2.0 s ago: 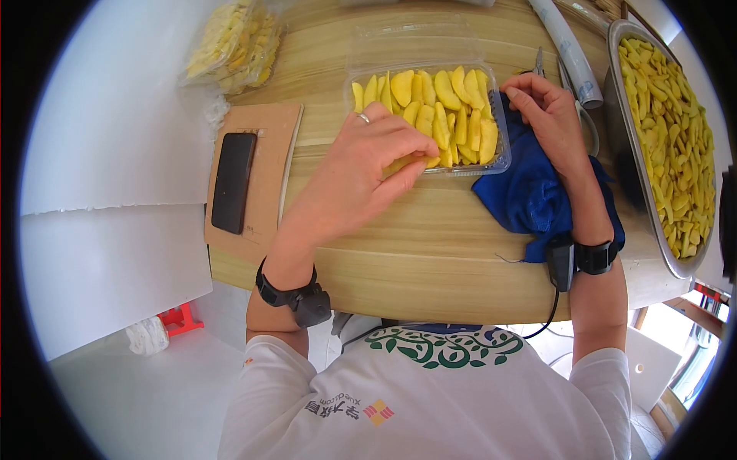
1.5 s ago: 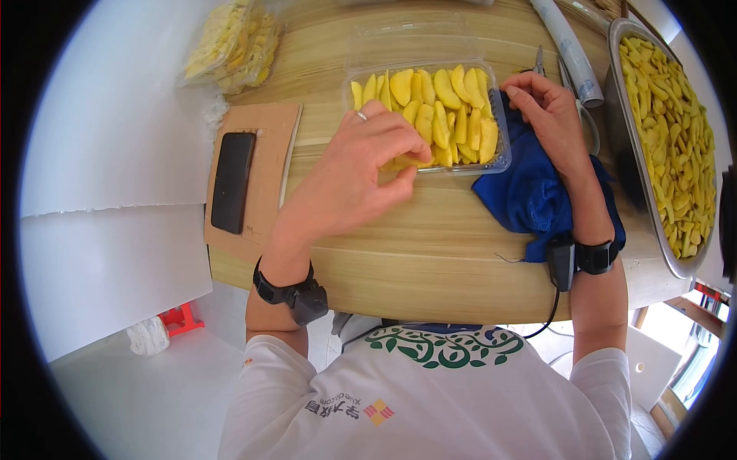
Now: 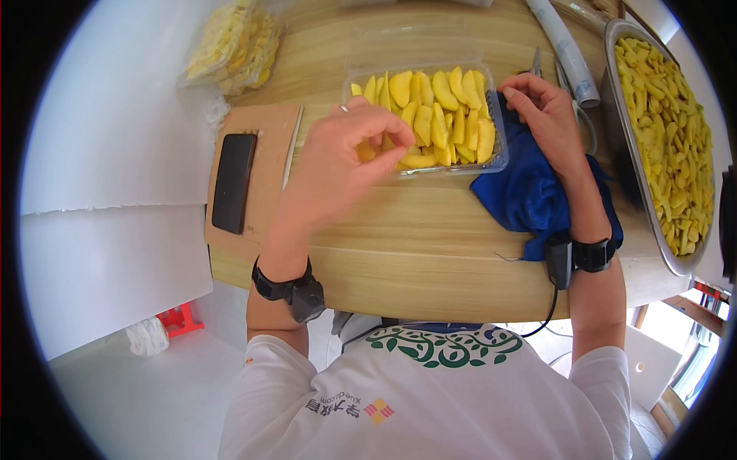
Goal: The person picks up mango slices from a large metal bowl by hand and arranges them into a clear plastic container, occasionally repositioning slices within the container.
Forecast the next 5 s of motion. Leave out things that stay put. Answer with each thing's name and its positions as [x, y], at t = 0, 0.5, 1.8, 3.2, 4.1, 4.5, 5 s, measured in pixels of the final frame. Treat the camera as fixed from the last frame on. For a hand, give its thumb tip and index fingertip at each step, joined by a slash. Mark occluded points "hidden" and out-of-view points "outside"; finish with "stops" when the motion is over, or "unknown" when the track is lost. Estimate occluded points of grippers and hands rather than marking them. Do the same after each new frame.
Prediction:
small yellow mango slice: hidden hidden hidden [626, 214] [551, 198] [458, 147] [431, 155]
left hand: [402, 153]/[410, 143] [495, 217]/[516, 198] [508, 225]/[520, 219] [508, 222]/[516, 214] [504, 216]/[508, 205] [510, 256]/[520, 253] [503, 261]/[515, 254]
right hand: [510, 93]/[503, 90] [522, 82]/[513, 80] [710, 234]/[713, 227] [640, 231]/[642, 224] [559, 213]/[565, 211] [481, 155]/[486, 149] [433, 138]/[433, 130]

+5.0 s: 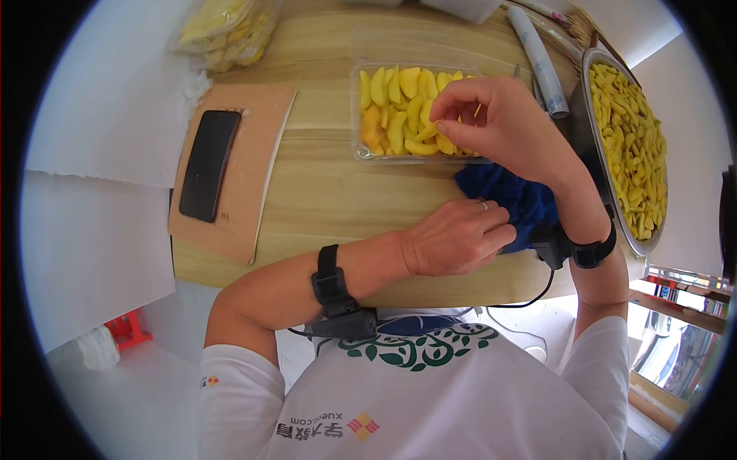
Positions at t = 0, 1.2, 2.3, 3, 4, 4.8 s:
right hand: [452, 125]/[449, 119] [458, 126]/[449, 128] [462, 106]/[450, 106] [462, 122]/[452, 99] [465, 132]/[454, 110] [461, 125]/[457, 115]

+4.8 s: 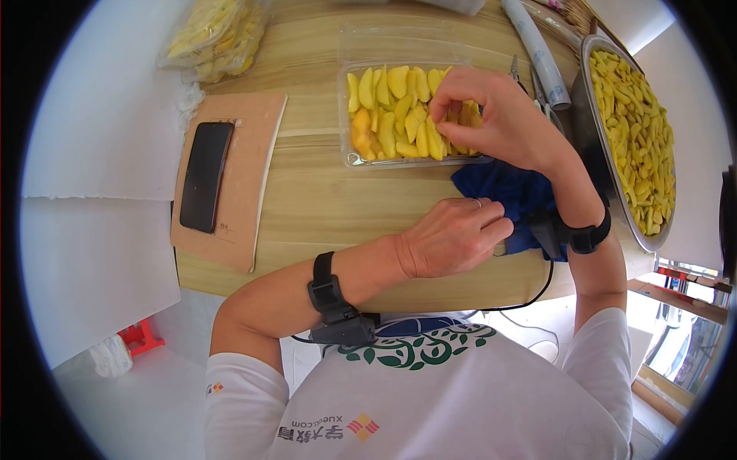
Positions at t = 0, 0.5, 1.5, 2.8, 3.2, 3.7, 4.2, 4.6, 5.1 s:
wide yellow mango slice: [415, 122] [411, 126] [408, 140] [408, 148] [412, 136] stops
right hand: [453, 125]/[448, 115] [433, 118]/[427, 102] [434, 145]/[417, 122] [433, 150]/[425, 151] [437, 127]/[420, 125] [424, 108]/[407, 99] [421, 109]/[411, 102] [431, 84]/[429, 75] [608, 124]/[611, 115]

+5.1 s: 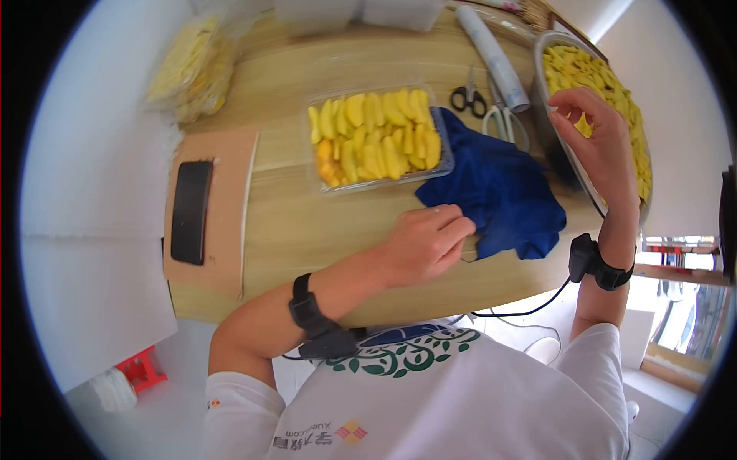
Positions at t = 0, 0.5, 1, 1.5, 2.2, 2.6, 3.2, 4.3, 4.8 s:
long yellow mango wedge: hidden hidden hidden hidden hidden hidden hidden [597, 119] [573, 110]
right hand: [561, 119]/[563, 109] [612, 163]/[611, 156] [597, 127]/[597, 112] [594, 132]/[596, 114] [612, 119]/[611, 119] [592, 136]/[594, 127] [586, 133]/[590, 128] [600, 133]/[605, 122] [588, 122]/[590, 109]

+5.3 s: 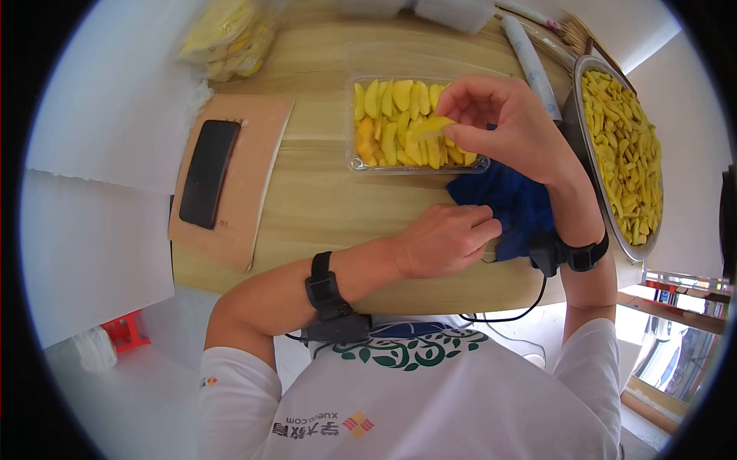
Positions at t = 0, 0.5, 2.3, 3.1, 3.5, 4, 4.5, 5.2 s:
long yellow mango wedge: [430, 128] [404, 146] stops
right hand: [456, 132]/[450, 120] [416, 130]/[409, 128] [420, 151]/[413, 134] [416, 144]/[415, 127] [472, 115]/[471, 101] [511, 137]/[510, 121] [641, 178]/[643, 171] [643, 182]/[646, 176]

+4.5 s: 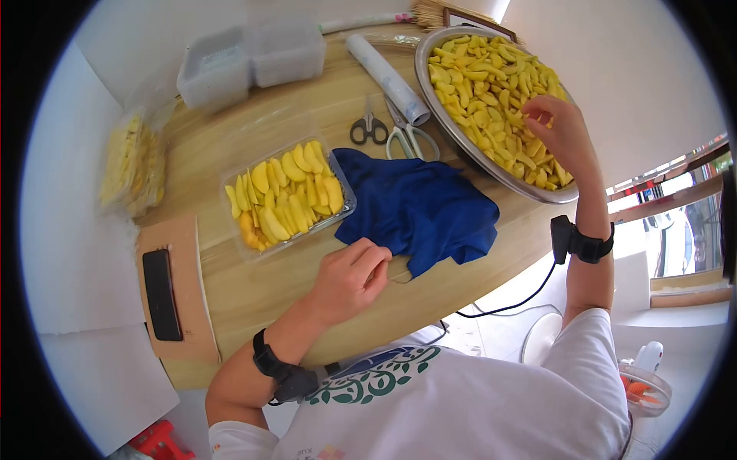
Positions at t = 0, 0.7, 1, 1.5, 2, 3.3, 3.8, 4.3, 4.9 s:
thin yellow mango slice: hidden [534, 124] [550, 118] [447, 145] [273, 222] [262, 234] stops
left hand: [387, 262]/[391, 260] [385, 261]/[389, 259] [385, 261]/[389, 259] [384, 265]/[387, 259] [387, 274]/[389, 267] [384, 276]/[379, 274] [381, 276]/[378, 276] [377, 265]/[380, 261] [377, 259]/[383, 252]
right hand: [534, 122]/[533, 114] [540, 124]/[541, 115] [555, 116]/[555, 110] [469, 143]/[464, 130] [289, 221]/[287, 214] [267, 221]/[260, 222] [276, 209]/[261, 211] [365, 131]/[359, 126] [363, 162]/[368, 154]

